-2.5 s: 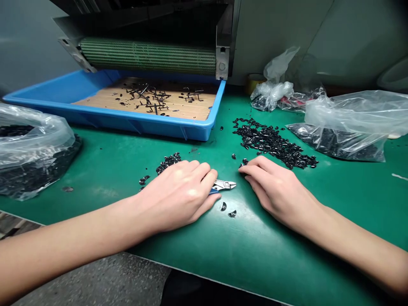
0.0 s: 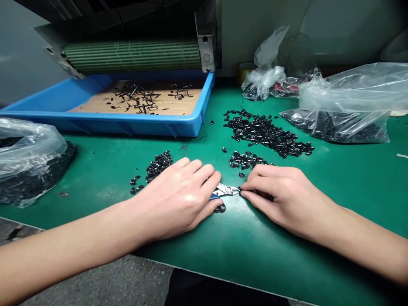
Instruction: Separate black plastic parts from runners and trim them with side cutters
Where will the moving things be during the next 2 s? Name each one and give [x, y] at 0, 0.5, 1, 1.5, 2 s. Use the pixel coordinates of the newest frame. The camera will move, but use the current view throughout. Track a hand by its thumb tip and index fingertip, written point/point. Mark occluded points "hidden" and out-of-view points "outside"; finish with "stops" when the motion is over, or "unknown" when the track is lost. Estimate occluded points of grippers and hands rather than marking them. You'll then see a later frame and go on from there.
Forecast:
blue-handled side cutters: [224, 190] [226, 190] [217, 187] [222, 178] [226, 178]
left hand: [221, 201]/[215, 183] [219, 197]/[210, 185] [213, 197]/[202, 187] [220, 187]/[210, 177] [222, 185]/[216, 168]
right hand: [246, 193]/[245, 199] [247, 193]/[245, 201] [240, 176]/[238, 182] [243, 180]/[239, 182] [248, 181]/[240, 188]

